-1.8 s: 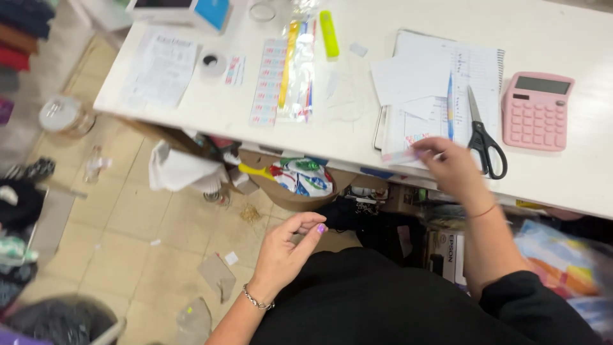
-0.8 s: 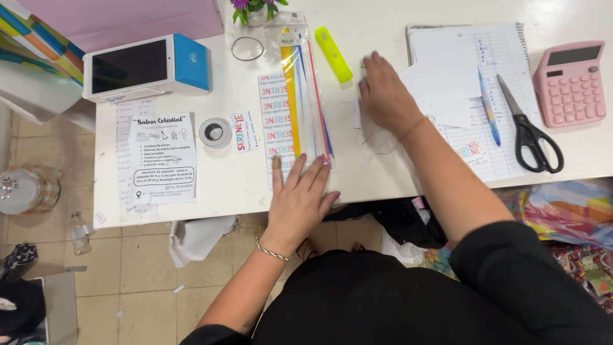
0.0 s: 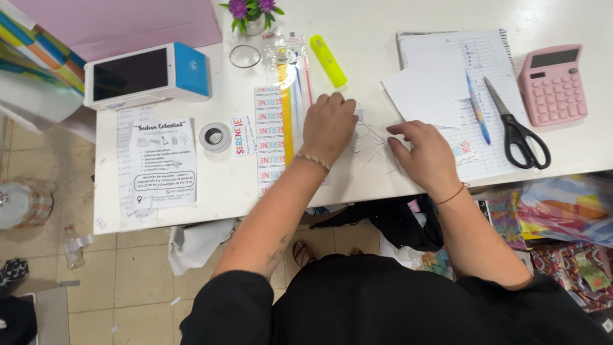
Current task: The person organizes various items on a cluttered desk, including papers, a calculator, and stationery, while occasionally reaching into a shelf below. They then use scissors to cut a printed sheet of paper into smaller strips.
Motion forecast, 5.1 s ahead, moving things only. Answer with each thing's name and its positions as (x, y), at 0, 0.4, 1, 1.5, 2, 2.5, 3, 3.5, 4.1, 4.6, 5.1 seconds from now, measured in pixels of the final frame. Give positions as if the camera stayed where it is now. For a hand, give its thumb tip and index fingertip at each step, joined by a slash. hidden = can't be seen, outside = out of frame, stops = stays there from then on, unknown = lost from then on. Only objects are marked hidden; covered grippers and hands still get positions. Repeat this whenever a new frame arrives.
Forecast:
white tape roll: (215, 137) (215, 137) (215, 137) (215, 136) (296, 163) (541, 247) outside outside outside outside hidden
small white paper piece: hidden hidden (364, 102) (338, 128) (305, 161) (521, 246) outside hidden hidden hidden hidden
left hand: (353, 118)/(349, 112) (349, 108)/(356, 103) (359, 108)/(364, 92) (223, 153)/(206, 137) (297, 179)/(297, 164) (483, 247)/(496, 241) outside outside outside (612, 294)/(611, 277) (458, 237)/(456, 227)
right hand: (391, 142)/(390, 129) (393, 152)/(393, 144) (372, 126)/(381, 102) (282, 146)/(276, 139) (318, 163)/(310, 163) (549, 260)/(531, 249) outside outside outside outside (491, 195)/(483, 187)

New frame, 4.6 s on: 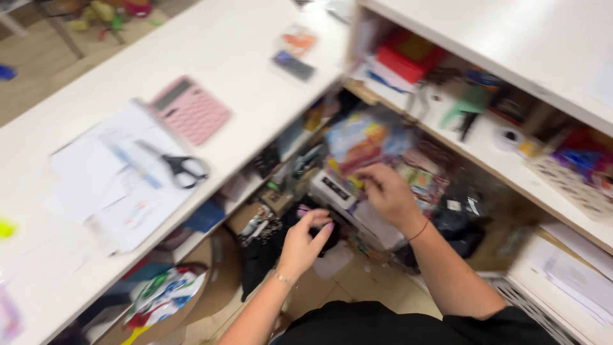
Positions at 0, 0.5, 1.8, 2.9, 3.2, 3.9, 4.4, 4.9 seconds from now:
thin paper trimmings: (58, 261) (58, 261) (47, 287) (127, 299) (146, 286) (140, 288) (131, 298) (112, 315)
left hand: (331, 229)/(328, 214) (150, 297)/(154, 286) (67, 343)/(96, 325) (121, 295)/(131, 283) (124, 296)/(136, 279) (133, 286)/(143, 277) (120, 293)/(131, 282) (109, 308)/(117, 297)
right hand: (366, 182)/(355, 173) (158, 241)/(149, 239) (39, 328)/(30, 277) (98, 280)/(78, 287) (63, 253)/(48, 252) (130, 291)/(117, 285) (135, 298)/(113, 292) (107, 318)/(83, 317)

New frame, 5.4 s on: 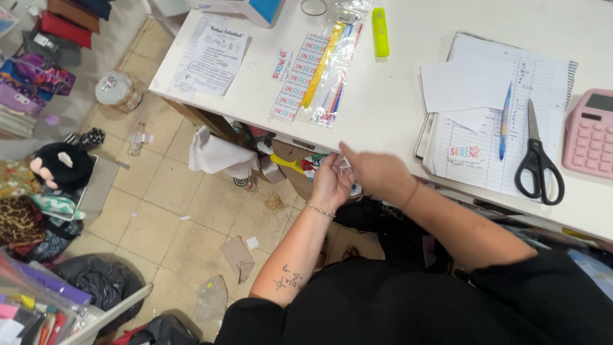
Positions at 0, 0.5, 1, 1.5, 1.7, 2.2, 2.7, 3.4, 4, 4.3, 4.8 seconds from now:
thin paper trimmings: (344, 167) hidden hidden hidden hidden (121, 143) (185, 81) hidden hidden hidden hidden
left hand: (335, 153)/(347, 152) (347, 187)/(357, 182) (219, 222)/(225, 219) (154, 239)/(157, 238) (132, 209)/(134, 209) (123, 139)/(126, 137) (169, 79)/(181, 81) (184, 83)/(186, 81) (154, 109)/(168, 114) (184, 165)/(196, 172) (216, 135)/(223, 130)
right hand: (358, 170)/(340, 144) (335, 202)/(328, 191) (167, 270)/(189, 265) (93, 295)/(112, 287) (76, 250)/(96, 244) (112, 125)/(117, 129) (198, 78)/(192, 78) (197, 66)/(205, 82) (99, 79)/(114, 70) (115, 152)/(125, 137) (196, 176)/(201, 168)

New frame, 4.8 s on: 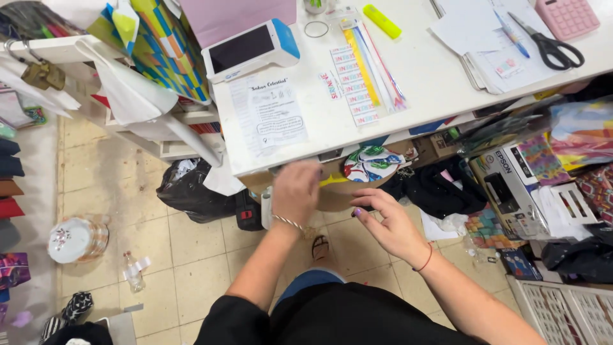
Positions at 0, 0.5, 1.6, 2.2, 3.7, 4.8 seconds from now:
Sabor Celestial printed flyer: (277, 112) (277, 112) (257, 125) (256, 128) (583, 128) (571, 96)
blank white paper sheets: (465, 31) (465, 31) hidden hidden (496, 17) outside
left hand: (318, 177)/(321, 168) (287, 125)/(290, 127) (158, 167)/(157, 166) (145, 174)/(146, 170) (467, 31)/(452, 8) (482, 5)/outside
right hand: (357, 211)/(350, 204) (296, 154)/(295, 133) (267, 174)/(260, 149) (265, 179)/(256, 151) (596, 144)/(594, 132) (592, 106)/(592, 84)

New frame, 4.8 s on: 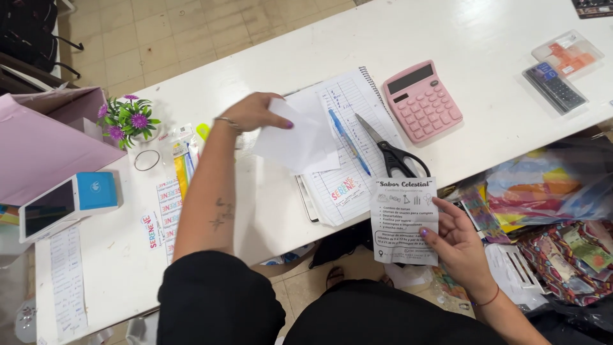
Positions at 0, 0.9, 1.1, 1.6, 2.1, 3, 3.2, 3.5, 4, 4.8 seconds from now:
Sabor Celestial printed flyer: (404, 220) (414, 221) (413, 220) (383, 174) (449, 222) outside outside outside outside hidden
blank white paper sheets: (295, 140) (311, 139) (308, 142) (296, 121) (410, 204) outside outside outside outside hidden
left hand: (291, 126)/(291, 114) (307, 135)/(298, 101) (305, 133)/(298, 99) (289, 124)/(287, 92) (439, 199)/(455, 175) outside outside outside outside outside
right hand: (426, 234)/(433, 201) (433, 235)/(442, 203) (433, 235)/(442, 203) (403, 185)/(406, 166) (459, 209)/(487, 172) outside outside outside outside outside

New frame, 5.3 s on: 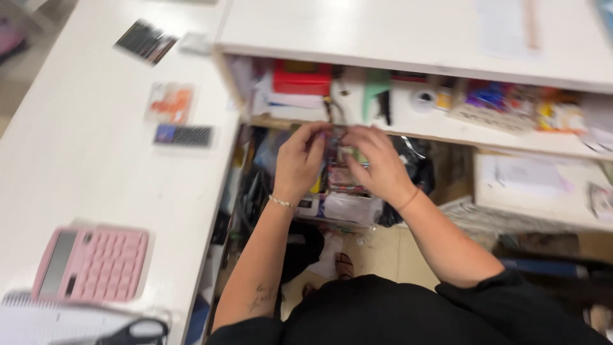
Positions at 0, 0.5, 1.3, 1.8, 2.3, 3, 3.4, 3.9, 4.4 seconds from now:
stack of notebooks with blue Gloria cover: hidden outside outside outside outside outside outside outside (578, 2)
loose white paper sheets: hidden outside outside outside outside outside outside outside (580, 64)
left hand: (320, 136)/(329, 125) (485, 170)/(497, 162) outside outside outside outside outside (611, 33)/outside (577, 81)/(542, 43)
right hand: (346, 156)/(341, 140) (518, 174)/(519, 168) outside outside outside outside outside outside outside

